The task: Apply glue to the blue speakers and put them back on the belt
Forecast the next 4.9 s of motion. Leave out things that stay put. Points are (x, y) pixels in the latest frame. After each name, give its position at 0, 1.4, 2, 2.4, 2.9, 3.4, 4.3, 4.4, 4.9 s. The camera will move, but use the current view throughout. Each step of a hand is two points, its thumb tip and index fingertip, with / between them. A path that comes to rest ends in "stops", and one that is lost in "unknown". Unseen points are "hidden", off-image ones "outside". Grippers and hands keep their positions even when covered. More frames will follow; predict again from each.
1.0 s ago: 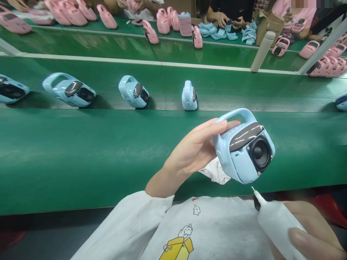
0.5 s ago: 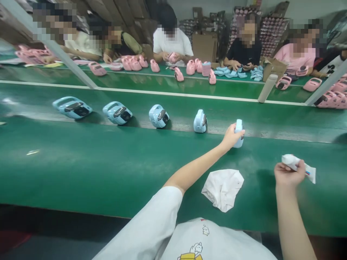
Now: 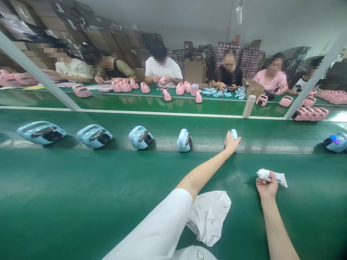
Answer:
light blue speaker: (234, 137) (211, 142) stops
white glue tube: (272, 177) (276, 178) (275, 178) (275, 178) (274, 178) (274, 179) (256, 170) (252, 173) (257, 173)
left hand: (241, 138)/(237, 135) (214, 166)/(215, 162) (213, 166)/(214, 163) stops
right hand: (270, 170)/(267, 171) (277, 175)/(276, 173) (276, 175)/(276, 174) (276, 174)/(275, 174) (275, 173)/(274, 175) (278, 173)/(272, 175) (267, 176)/(255, 159) (267, 177)/(253, 161) (262, 173)/(248, 165)

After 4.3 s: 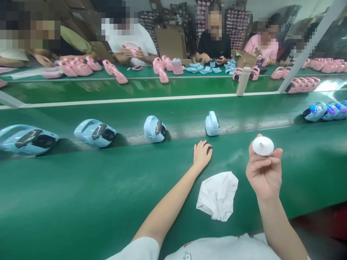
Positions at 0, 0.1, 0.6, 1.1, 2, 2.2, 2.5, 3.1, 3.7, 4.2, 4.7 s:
white glue tube: (264, 147) (261, 150) (260, 150) (246, 149) (253, 149) (253, 149) (252, 150) (250, 152) stops
right hand: (278, 151)/(261, 136) (279, 152)/(260, 138) (265, 148)/(252, 142) (247, 145)/(243, 144) (255, 145)/(251, 144) (254, 145)/(252, 145) (254, 144)/(250, 144) (251, 146)/(245, 146) stops

